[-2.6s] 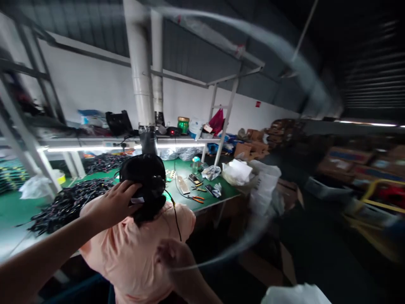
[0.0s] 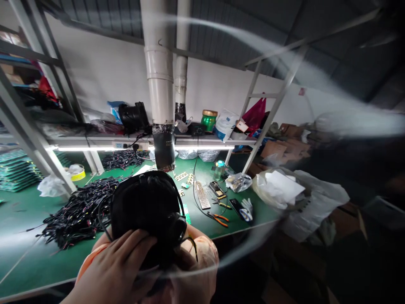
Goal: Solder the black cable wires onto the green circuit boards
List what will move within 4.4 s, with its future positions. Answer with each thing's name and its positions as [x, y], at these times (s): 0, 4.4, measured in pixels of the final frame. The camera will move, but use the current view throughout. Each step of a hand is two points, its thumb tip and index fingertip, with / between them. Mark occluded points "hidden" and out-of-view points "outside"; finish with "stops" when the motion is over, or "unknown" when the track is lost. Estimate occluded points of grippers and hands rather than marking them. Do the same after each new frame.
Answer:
left hand: [149, 261]/[152, 238] [143, 245]/[157, 231]
right hand: [171, 245]/[173, 239] [165, 257]/[176, 257]

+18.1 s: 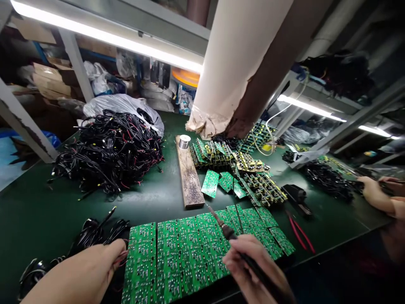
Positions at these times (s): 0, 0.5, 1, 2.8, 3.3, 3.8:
black-handled soldering iron: [239, 246] [197, 267] [176, 262] hidden hidden [194, 271]
black cable with red wire ends: hidden [121, 247] [150, 280] outside hidden hidden
right hand: [227, 263]/[227, 251] outside/[190, 278] [167, 279]/[163, 255] unknown

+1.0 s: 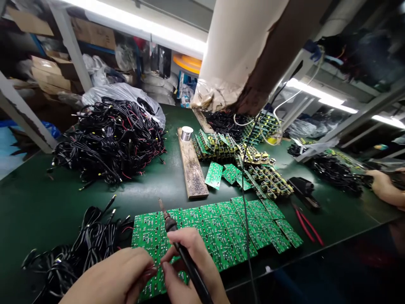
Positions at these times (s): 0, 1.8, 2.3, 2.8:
black-handled soldering iron: [181, 250] hidden hidden [199, 259]
black cable with red wire ends: [154, 268] [158, 292] hidden hidden
left hand: [143, 267]/[145, 280] [154, 288]/outside [150, 286]/[150, 303] [150, 280]/[153, 290]

